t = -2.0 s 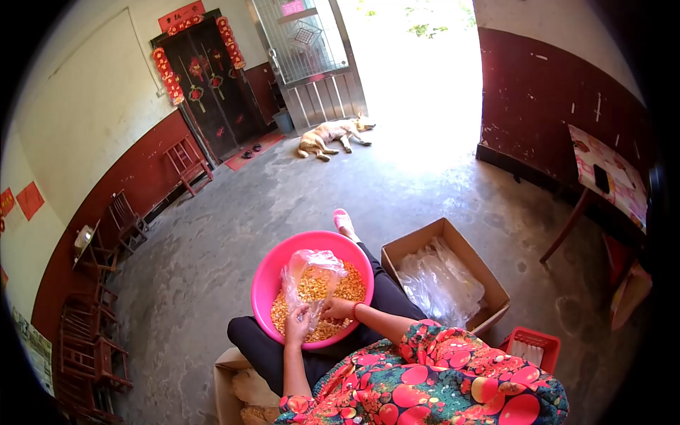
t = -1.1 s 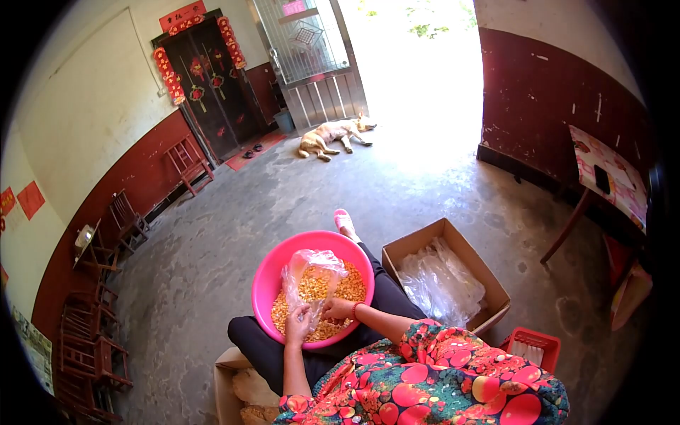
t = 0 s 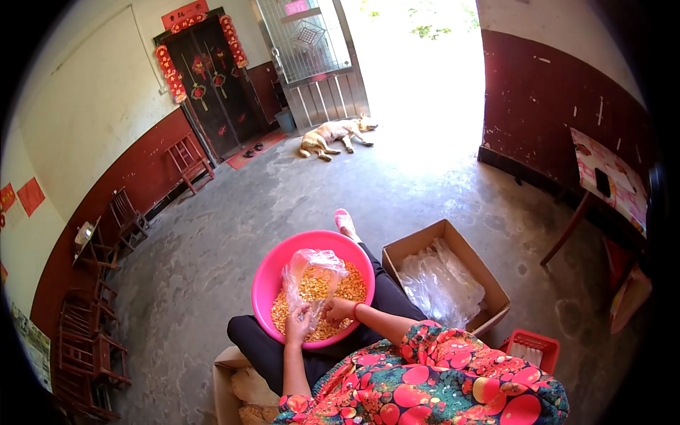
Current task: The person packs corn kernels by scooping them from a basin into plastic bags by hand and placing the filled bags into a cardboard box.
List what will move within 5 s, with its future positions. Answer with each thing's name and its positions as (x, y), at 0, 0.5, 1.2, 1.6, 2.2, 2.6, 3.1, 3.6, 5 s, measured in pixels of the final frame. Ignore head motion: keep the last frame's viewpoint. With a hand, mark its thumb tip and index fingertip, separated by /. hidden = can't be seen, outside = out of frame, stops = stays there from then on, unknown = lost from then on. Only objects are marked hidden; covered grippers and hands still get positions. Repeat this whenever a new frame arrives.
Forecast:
right hand: (327, 321)/(322, 320) (320, 317)/(323, 320) (323, 317)/(322, 321) (321, 317)/(322, 320) (321, 314)/(320, 317) (304, 287)/(300, 284) (327, 314)/(328, 313) (328, 325)/(329, 322) (321, 315)/(322, 319)

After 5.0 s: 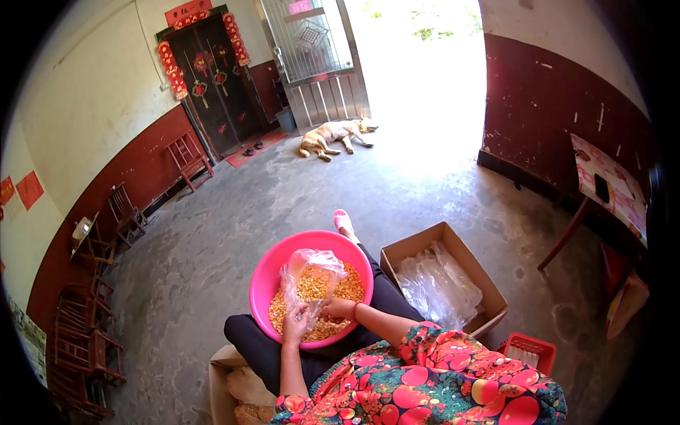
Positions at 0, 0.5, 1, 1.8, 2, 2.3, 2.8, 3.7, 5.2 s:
right hand: (319, 315)/(320, 319) (300, 283)/(295, 278) (325, 315)/(326, 314) (318, 321)/(324, 325) (318, 317)/(324, 322) (319, 312)/(326, 316) (319, 313)/(323, 320) (320, 315)/(318, 316) (321, 323)/(322, 320)

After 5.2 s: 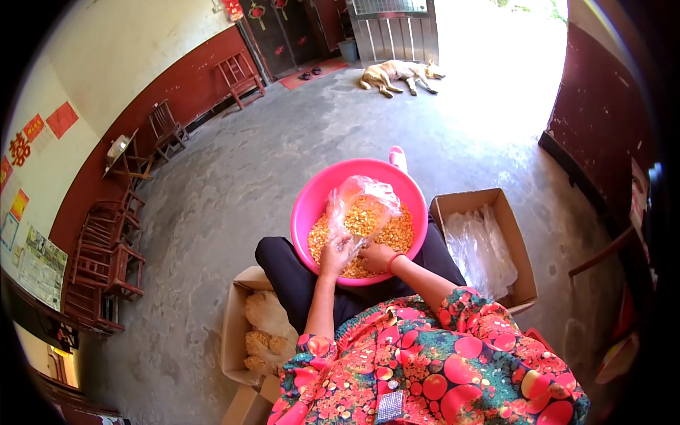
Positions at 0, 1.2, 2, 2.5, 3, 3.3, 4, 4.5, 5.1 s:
left hand: (348, 244)/(350, 237) (346, 245)/(348, 235) (352, 246)/(350, 235) (343, 238)/(341, 223) (348, 239)/(336, 221) (349, 242)/(335, 220) (348, 242)/(349, 232) (349, 242)/(350, 235) (351, 244)/(354, 236)
right hand: (363, 259)/(363, 256) (363, 259)/(361, 262) (369, 257)/(368, 257) (364, 268)/(366, 265) (362, 257)/(361, 260) (364, 255)/(363, 259) (362, 242)/(358, 242) (368, 252)/(369, 252) (367, 266)/(367, 263)

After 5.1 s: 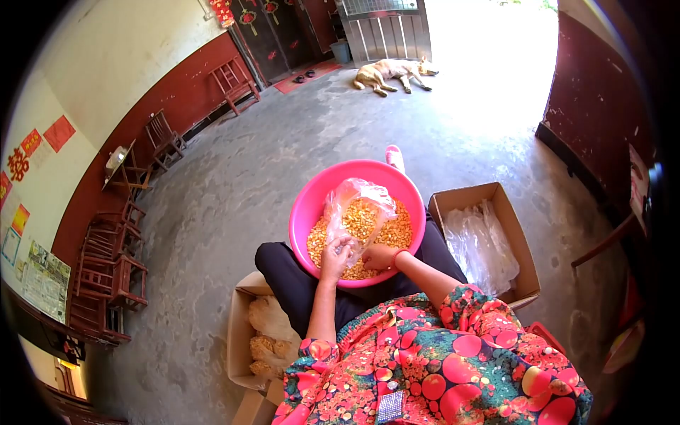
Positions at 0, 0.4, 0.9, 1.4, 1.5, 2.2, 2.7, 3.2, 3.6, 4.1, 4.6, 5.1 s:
right hand: (367, 267)/(367, 265) (364, 257)/(362, 260) (367, 257)/(363, 259) (367, 258)/(363, 261) (366, 260)/(363, 263) (355, 213)/(353, 205) (369, 266)/(368, 262) (363, 265)/(365, 263) (361, 255)/(362, 260) (363, 260)/(360, 262) stops

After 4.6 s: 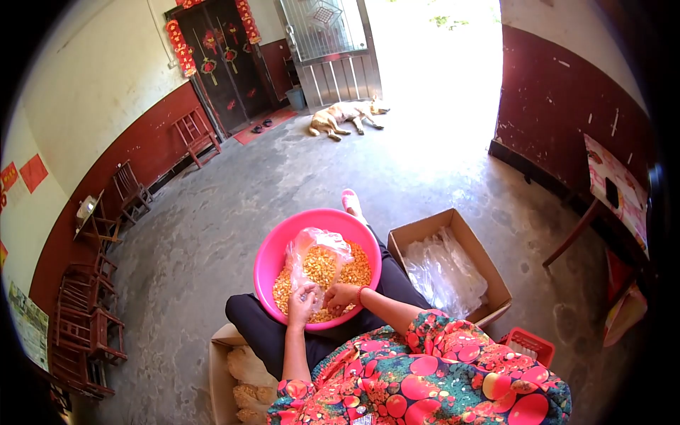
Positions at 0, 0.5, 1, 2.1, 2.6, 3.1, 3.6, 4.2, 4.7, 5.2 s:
left hand: (313, 293)/(315, 286) (313, 292)/(315, 286) (313, 291)/(314, 285) (296, 287)/(296, 279) (299, 290)/(295, 279) (299, 294)/(297, 278) (296, 293)/(294, 279) (304, 291)/(298, 278) (302, 292)/(306, 284) (307, 292)/(306, 283)
right hand: (330, 308)/(324, 308) (326, 306)/(324, 308) (314, 281)/(309, 278) (322, 273)/(321, 273) (332, 279)/(325, 273) (331, 260)/(329, 259) (330, 302)/(332, 299) (322, 299)/(327, 305) (325, 304)/(327, 310) (317, 288)/(314, 292)

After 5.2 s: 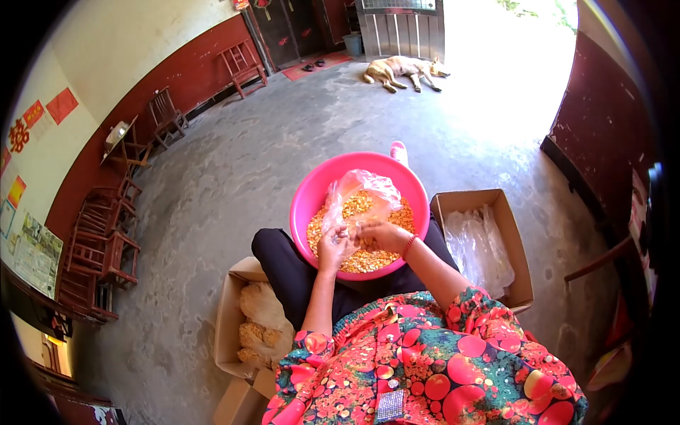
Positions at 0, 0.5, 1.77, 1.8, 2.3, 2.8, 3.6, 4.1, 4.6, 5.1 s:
right hand: (359, 235)/(354, 239) (370, 231)/(367, 236) (359, 252)/(360, 257) (359, 252)/(360, 256) (360, 251)/(360, 257) (360, 256)/(359, 260) (362, 249)/(358, 253) (366, 222)/(362, 219) (371, 241)/(369, 244) (363, 262)/(368, 259)

